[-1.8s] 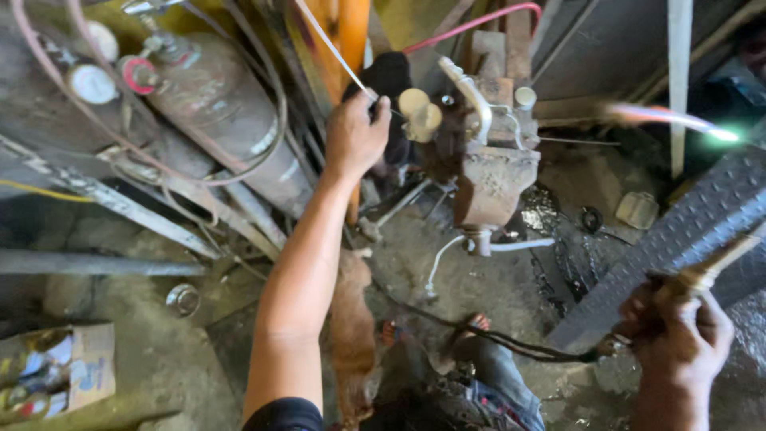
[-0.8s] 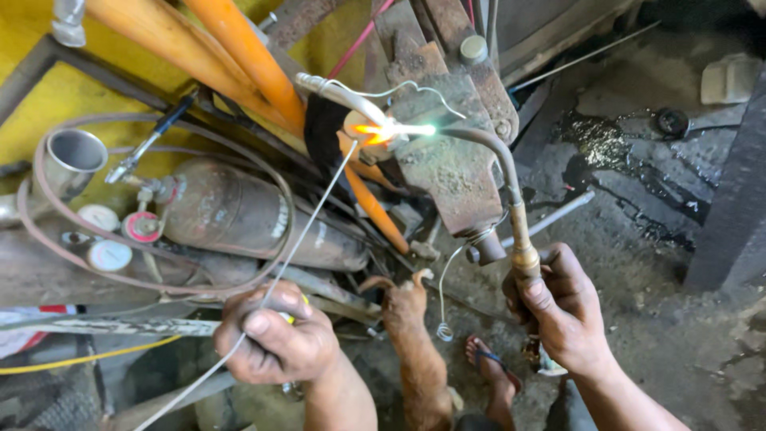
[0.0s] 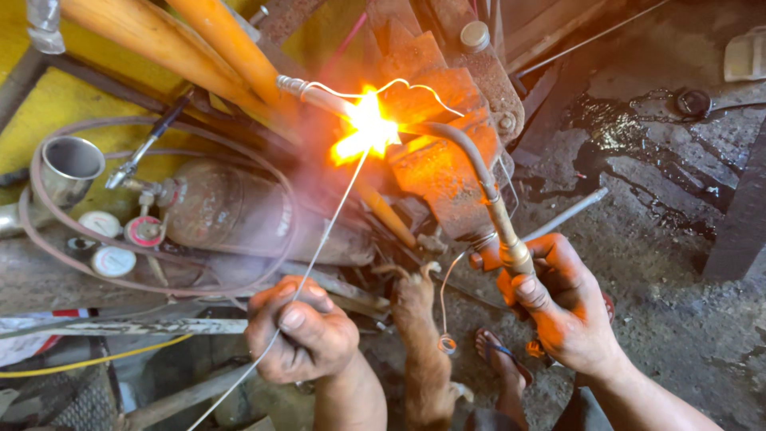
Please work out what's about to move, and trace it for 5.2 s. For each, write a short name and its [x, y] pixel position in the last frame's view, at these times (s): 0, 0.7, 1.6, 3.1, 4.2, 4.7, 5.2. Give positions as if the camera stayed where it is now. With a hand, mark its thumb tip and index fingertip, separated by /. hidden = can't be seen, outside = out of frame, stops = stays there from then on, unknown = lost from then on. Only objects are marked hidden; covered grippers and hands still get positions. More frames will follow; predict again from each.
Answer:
gas welding torch: [499, 215] [490, 221] [487, 223] [484, 224] [482, 220] [483, 218] [735, 233]
thin metal filler rod: [291, 305] [291, 304] [304, 297] [314, 294] [311, 290] [286, 297] [208, 126]
left hand: [290, 309]/[290, 289] [278, 339]/[277, 313] [295, 325]/[289, 302] [304, 331]/[292, 311] [297, 338]/[289, 318] [280, 341]/[280, 326] [297, 141]/[300, 150]
right hand: [521, 282]/[512, 261] [515, 286]/[509, 268] [514, 285]/[506, 267] [510, 285]/[504, 264] [510, 280]/[505, 260] [509, 279]/[503, 258] [691, 303]/[688, 311]

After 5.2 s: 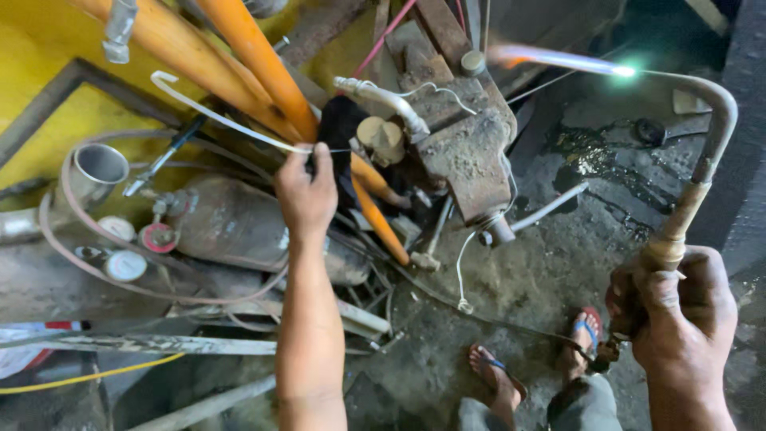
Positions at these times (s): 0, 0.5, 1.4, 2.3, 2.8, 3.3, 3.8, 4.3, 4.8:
gas welding torch: [686, 210] [636, 220] [429, 292] [427, 248] [424, 246] stops
thin metal filler rod: [245, 129] [260, 118] [264, 209] [283, 203] [285, 201] [285, 205] [303, 213] [309, 215] [312, 215]
left hand: [321, 145]/[322, 154] [321, 130]/[319, 140] [250, 217]/[256, 204] [278, 212]/[278, 198] [257, 226]/[257, 210] [268, 222]/[269, 207] [285, 232]/[281, 219] [292, 234]/[285, 223] [293, 233]/[288, 220]
right hand: [658, 268]/[657, 277] [620, 283]/[616, 277] [405, 327]/[435, 315] [404, 285]/[427, 262] stops

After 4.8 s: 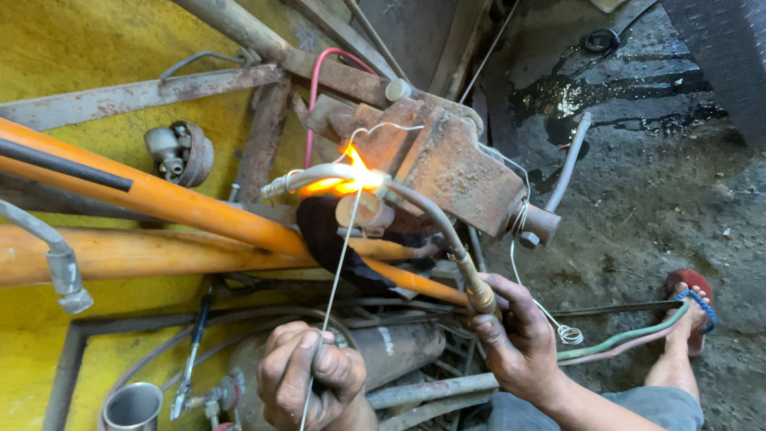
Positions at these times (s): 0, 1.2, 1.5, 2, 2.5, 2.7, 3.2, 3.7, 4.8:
gas welding torch: [466, 266] [465, 264] [466, 263] [464, 264] [462, 264] [461, 264] [566, 314] [760, 323] [524, 189]
thin metal filler rod: [328, 314] [329, 312] [330, 309] [332, 308] [331, 308] [322, 314] [224, 312] [248, 187] [350, 351]
left hand: [319, 348]/[306, 337] [321, 346]/[310, 334] [321, 349]/[309, 338] [325, 341]/[314, 329] [325, 348]/[312, 337] [308, 359]/[301, 349] [278, 273]/[290, 277] [317, 199]/[322, 208] [350, 331]/[337, 320]
right hand: [477, 320]/[483, 280] [476, 320]/[483, 278] [476, 318]/[483, 278] [474, 319]/[481, 277] [474, 318]/[480, 277] [473, 318]/[479, 277] [540, 372]/[567, 333] [694, 404]/[724, 350] [576, 238]/[561, 214]

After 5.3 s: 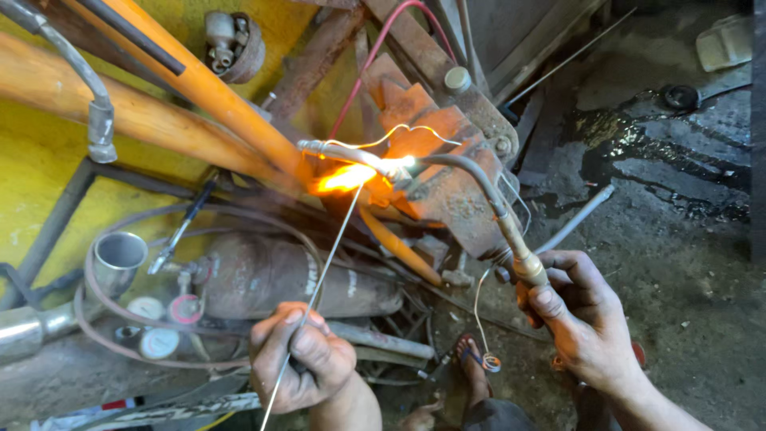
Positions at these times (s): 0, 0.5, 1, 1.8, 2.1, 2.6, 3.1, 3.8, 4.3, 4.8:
gas welding torch: [511, 232] [504, 239] [500, 239] [492, 244] [491, 247] [492, 246] [580, 253] outside [539, 389] [488, 315]
thin metal filler rod: [309, 309] [318, 299] [319, 293] [332, 289] [338, 283] [330, 287] [256, 313] [301, 126] [230, 194] [219, 223]
left hand: [300, 332]/[290, 315] [310, 330]/[296, 312] [308, 328]/[291, 311] [327, 316]/[309, 304] [333, 310]/[314, 296] [321, 331]/[304, 314] [244, 325]/[247, 319] [339, 167]/[339, 172] [257, 184]/[268, 193] [268, 211]/[280, 215]
right hand: [536, 292]/[534, 264] [535, 295]/[531, 268] [536, 296]/[528, 267] [533, 298]/[526, 272] [531, 298]/[525, 271] [530, 298]/[524, 270] [594, 318]/[595, 286] outside [481, 416]/[496, 394] [446, 347]/[462, 329]

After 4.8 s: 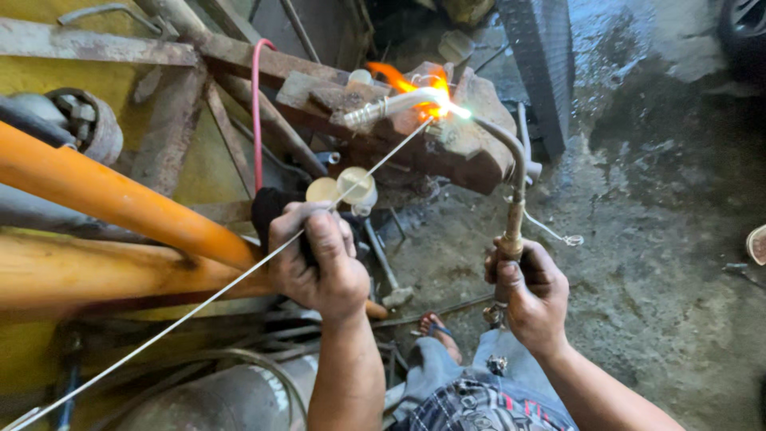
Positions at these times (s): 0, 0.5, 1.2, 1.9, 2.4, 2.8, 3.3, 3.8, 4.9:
gas welding torch: [515, 215] [502, 220] [482, 227] [462, 231] [463, 232] stops
thin metal filler rod: [257, 266] [276, 257] [309, 254] [307, 253] [326, 255] [325, 257] [331, 259] [341, 258] [345, 254]
left hand: [318, 212]/[328, 214] [316, 213]/[324, 212] [335, 233]/[332, 224] [321, 236]/[318, 233] [343, 235]/[335, 226] [339, 239]/[329, 230] [345, 238]/[335, 230] [354, 240]/[342, 229] [358, 233]/[346, 222]
right hand: [504, 263]/[499, 246] [494, 266]/[491, 248] [479, 272]/[477, 253] [466, 273]/[464, 253] [466, 274]/[464, 254] stops

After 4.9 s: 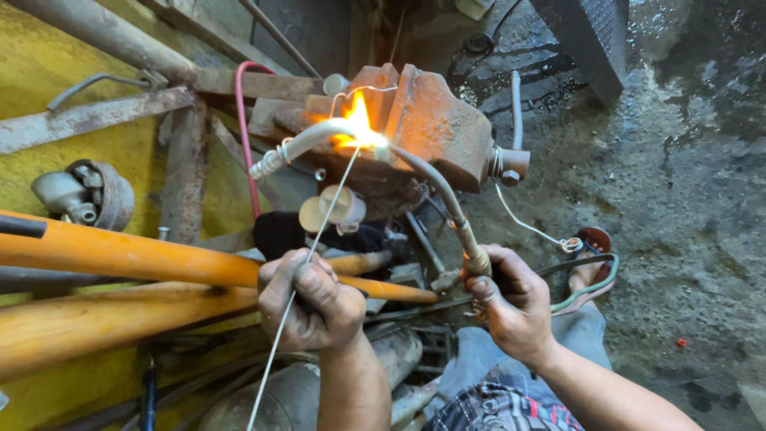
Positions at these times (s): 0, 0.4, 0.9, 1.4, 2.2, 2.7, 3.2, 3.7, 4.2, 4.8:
gas welding torch: [466, 232] [466, 233] [483, 224] [464, 234] [465, 234] [463, 235] [461, 233] stops
thin metal filler rod: [294, 291] [302, 291] [305, 291] [312, 287] [314, 289] [312, 290] [315, 285] [319, 286] [299, 295] [290, 297]
left hand: [303, 267]/[295, 254] [311, 271]/[302, 255] [312, 283]/[302, 267] [314, 269]/[306, 255] [320, 267]/[310, 254] [318, 259]/[308, 250] [321, 251]/[316, 241] [327, 251]/[316, 243] [304, 295]/[288, 280] [297, 306]/[279, 293]

